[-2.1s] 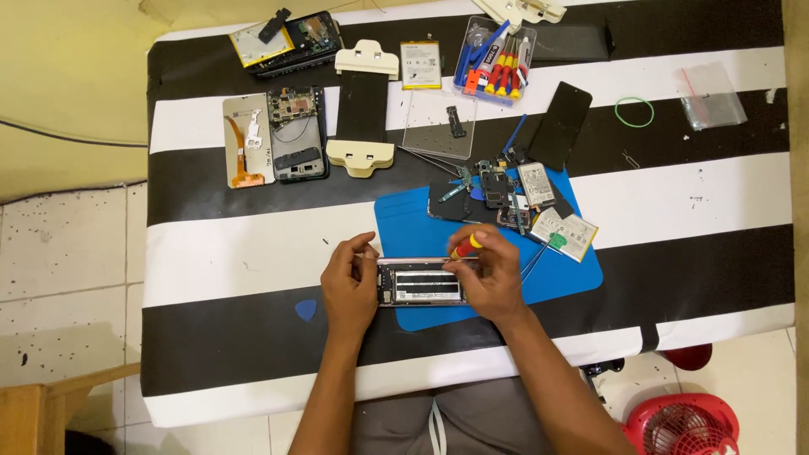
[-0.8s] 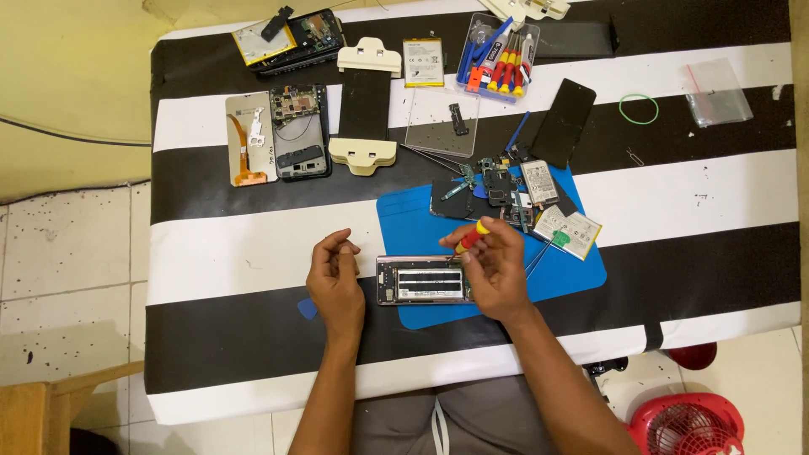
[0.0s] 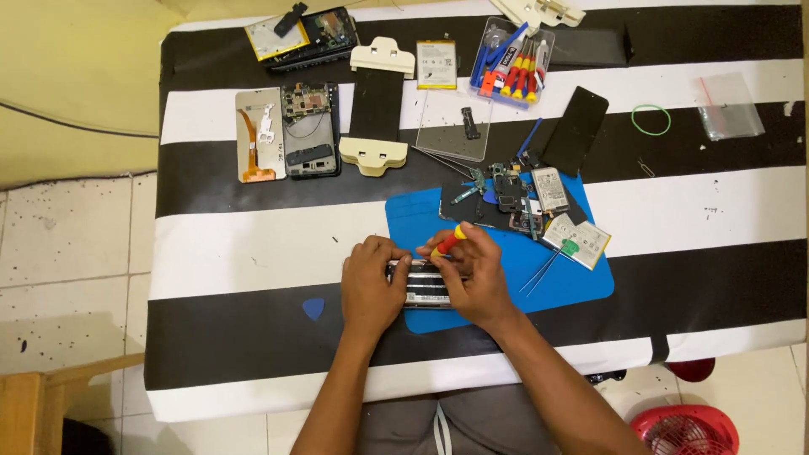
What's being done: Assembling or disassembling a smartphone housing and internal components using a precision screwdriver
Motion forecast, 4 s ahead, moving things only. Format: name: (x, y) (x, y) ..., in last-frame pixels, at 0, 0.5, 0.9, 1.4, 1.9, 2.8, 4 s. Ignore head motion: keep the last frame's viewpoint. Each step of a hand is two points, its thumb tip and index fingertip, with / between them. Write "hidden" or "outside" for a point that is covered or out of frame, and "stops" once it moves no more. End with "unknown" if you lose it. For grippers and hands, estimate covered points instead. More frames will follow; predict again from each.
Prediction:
red and yellow precision screwdriver: (446, 244) (440, 251) (444, 249) (443, 250) (431, 255) stops
left hand: (409, 258)/(408, 261) (408, 257)/(406, 259) (406, 257)/(405, 260) (398, 252)/(399, 247) (393, 253)/(399, 250) (414, 255)/(434, 247) (443, 276)/(430, 252)
right hand: (438, 259)/(461, 220) (430, 260)/(455, 231) (432, 258)/(460, 229) (431, 259)/(458, 230) (424, 265)/(436, 244) (431, 255)/(423, 236) (434, 271)/(424, 239)

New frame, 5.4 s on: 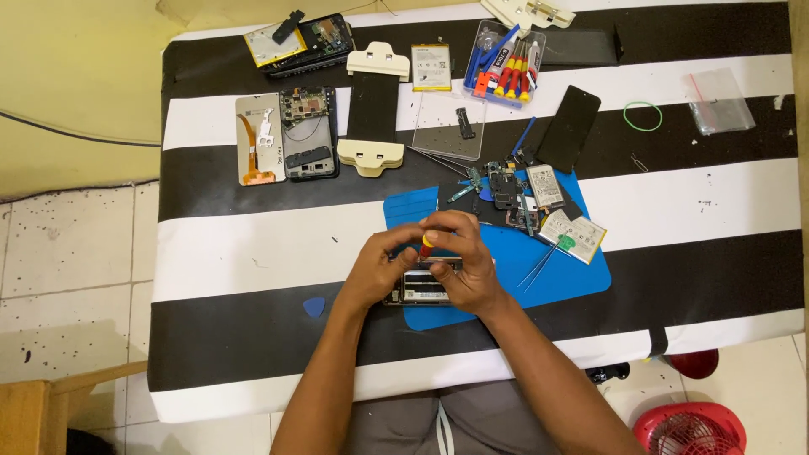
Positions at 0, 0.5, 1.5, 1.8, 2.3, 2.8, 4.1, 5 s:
red and yellow precision screwdriver: (425, 249) (427, 252) (413, 250) (412, 251) (395, 259) (399, 245) stops
left hand: (425, 248)/(434, 246) (433, 265)/(428, 250) (392, 247)/(392, 240) (386, 265)/(391, 258) (386, 261)/(389, 261) (388, 260)/(389, 259) (403, 265)/(401, 247) (390, 249)/(404, 247)
right hand: (432, 266)/(423, 235) (430, 269)/(422, 238) (404, 257)/(419, 232) (406, 259)/(419, 234) (393, 271)/(392, 250) (405, 252)/(398, 230) (404, 271)/(387, 235) (408, 255)/(389, 227)

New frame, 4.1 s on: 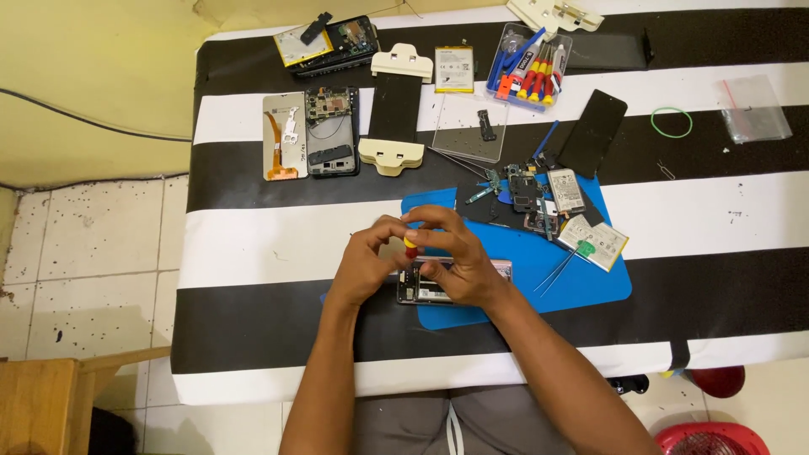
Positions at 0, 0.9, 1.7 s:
left hand: (418, 264)/(417, 247) (406, 247)/(420, 247) (411, 265)/(408, 244)

